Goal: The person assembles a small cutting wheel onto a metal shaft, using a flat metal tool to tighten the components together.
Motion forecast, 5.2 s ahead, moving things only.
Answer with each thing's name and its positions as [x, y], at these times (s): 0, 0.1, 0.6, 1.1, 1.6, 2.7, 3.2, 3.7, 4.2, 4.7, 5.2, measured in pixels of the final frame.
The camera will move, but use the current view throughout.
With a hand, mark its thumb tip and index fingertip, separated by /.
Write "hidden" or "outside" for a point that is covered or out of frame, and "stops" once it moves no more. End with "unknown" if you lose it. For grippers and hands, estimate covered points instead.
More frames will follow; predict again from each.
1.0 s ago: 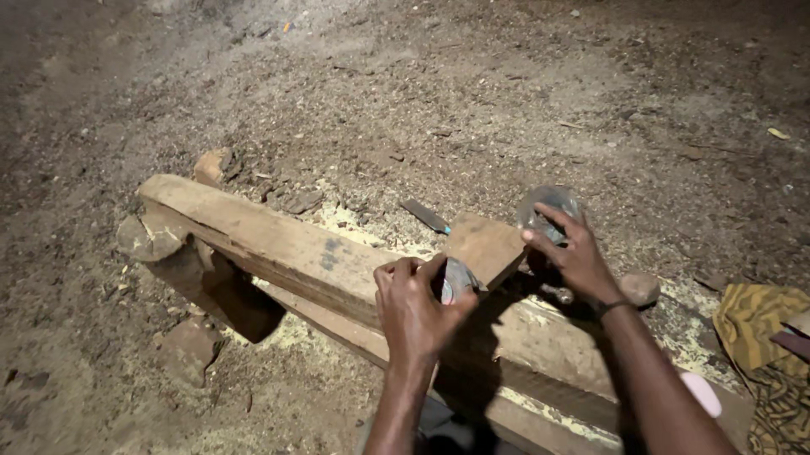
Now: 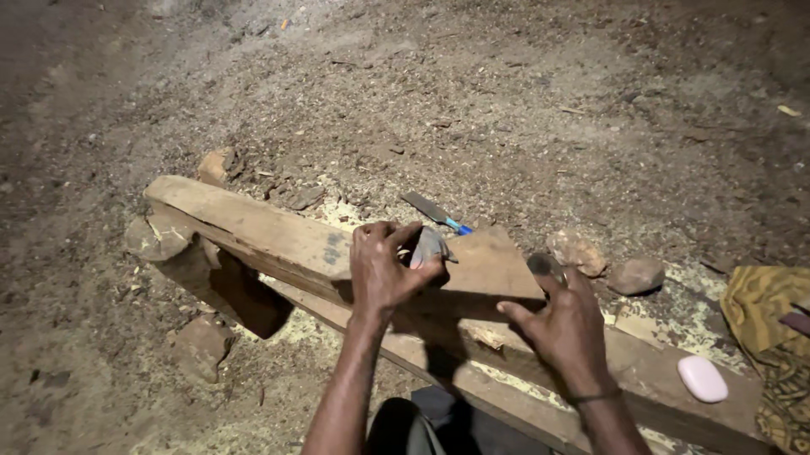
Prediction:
round grey cutting disc: [545, 274] [546, 281] [540, 292] [563, 289] [536, 275] [535, 280] [532, 265] [566, 269] [537, 284] [537, 274] [540, 285]
broken grey wheel with red label: [428, 250] [436, 251] [474, 273] [470, 281] [469, 277] stops
wedge-shaped wooden block: [463, 276] [461, 278] [439, 273] [421, 264] stops
left hand: [442, 260]/[415, 224] [450, 261]/[422, 226] [492, 277]/[458, 251] [494, 320]/[460, 242] [492, 308]/[468, 238] [491, 306]/[469, 237] [490, 304]/[472, 235] [490, 304]/[469, 234] [485, 303]/[470, 234] [485, 309]/[471, 238] [488, 303]/[474, 235]
right hand: [500, 312]/[534, 273] [497, 315]/[537, 281] [502, 323]/[529, 286] [558, 271]/[569, 250] [518, 256]/[534, 239] [519, 254]/[539, 237] [519, 251]/[537, 235] [557, 249]/[572, 237] [525, 265]/[538, 250] stops

